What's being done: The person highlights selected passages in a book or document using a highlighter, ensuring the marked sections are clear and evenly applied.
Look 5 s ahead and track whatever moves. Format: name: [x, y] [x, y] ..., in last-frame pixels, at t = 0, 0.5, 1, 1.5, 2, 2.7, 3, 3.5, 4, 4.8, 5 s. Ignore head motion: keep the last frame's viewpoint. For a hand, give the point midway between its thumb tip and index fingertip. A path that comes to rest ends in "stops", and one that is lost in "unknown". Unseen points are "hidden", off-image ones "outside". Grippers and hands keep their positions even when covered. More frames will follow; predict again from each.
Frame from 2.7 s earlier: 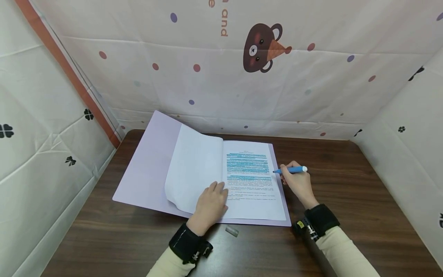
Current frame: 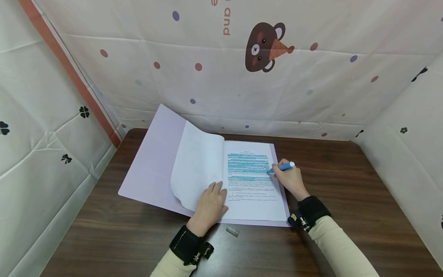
blue highlighter pen: [282, 167] [276, 167] [267, 167] [262, 167] [259, 167] [257, 167] [257, 167] [257, 167] [260, 167] [264, 168] [265, 168]
right hand: [278, 169] [273, 170] [264, 169] [259, 169] [255, 169] [253, 170] [254, 170] [254, 170] [257, 170] [261, 170] [262, 171]

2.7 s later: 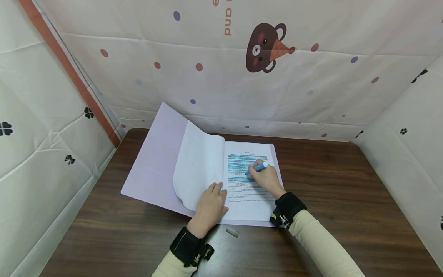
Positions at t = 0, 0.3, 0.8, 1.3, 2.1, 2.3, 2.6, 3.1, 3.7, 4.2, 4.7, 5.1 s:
blue highlighter pen: [258, 168] [257, 168] [258, 168] [260, 168] [265, 168] [265, 168] [268, 168] [270, 169] [273, 168] [274, 169] stops
right hand: [254, 170] [254, 170] [255, 170] [257, 171] [261, 171] [263, 171] [264, 171] [266, 171] [269, 172] [271, 171] [272, 172] [274, 172]

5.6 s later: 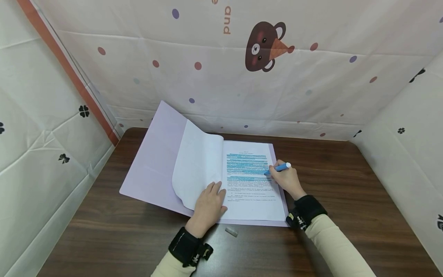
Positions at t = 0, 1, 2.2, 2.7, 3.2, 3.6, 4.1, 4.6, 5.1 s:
blue highlighter pen: [278, 168] [283, 169] [283, 169] [283, 167] [275, 165] [266, 166] [257, 168] [251, 168] [245, 168]
right hand: [275, 171] [280, 171] [281, 171] [280, 169] [272, 167] [263, 168] [255, 170] [247, 171] [241, 171]

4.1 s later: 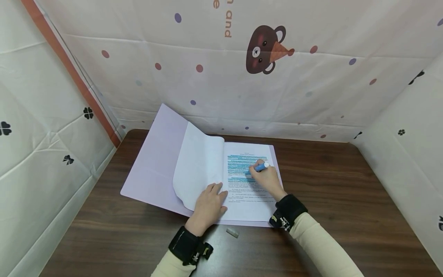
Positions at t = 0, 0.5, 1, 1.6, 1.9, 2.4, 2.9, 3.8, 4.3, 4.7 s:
blue highlighter pen: [258, 168] [252, 169] [246, 169] [242, 168] [240, 169] [239, 169] [239, 169] [243, 169] [244, 170] [247, 169]
right hand: [256, 171] [248, 172] [242, 172] [238, 171] [236, 170] [235, 171] [236, 171] [240, 171] [242, 172] [244, 172]

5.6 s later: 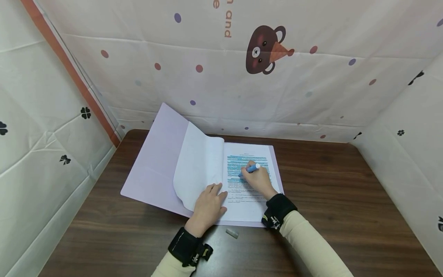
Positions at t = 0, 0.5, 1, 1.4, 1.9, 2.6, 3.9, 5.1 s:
blue highlighter pen: [251, 169] [252, 170] [255, 170] [257, 170] [259, 170] [263, 171] [270, 171] [277, 171]
right hand: [248, 172] [250, 172] [253, 172] [255, 173] [258, 173] [262, 173] [268, 174] [274, 174]

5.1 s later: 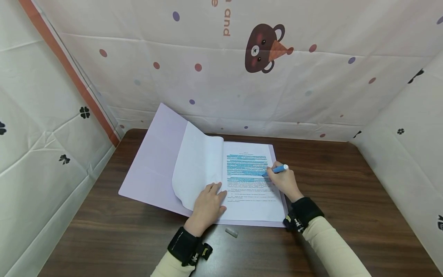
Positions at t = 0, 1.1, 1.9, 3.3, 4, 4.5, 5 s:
blue highlighter pen: [276, 170] [282, 170] [285, 170] [273, 166] [261, 167] [254, 168] [248, 169]
right hand: [273, 173] [279, 173] [282, 173] [272, 168] [259, 170] [251, 170] [244, 171]

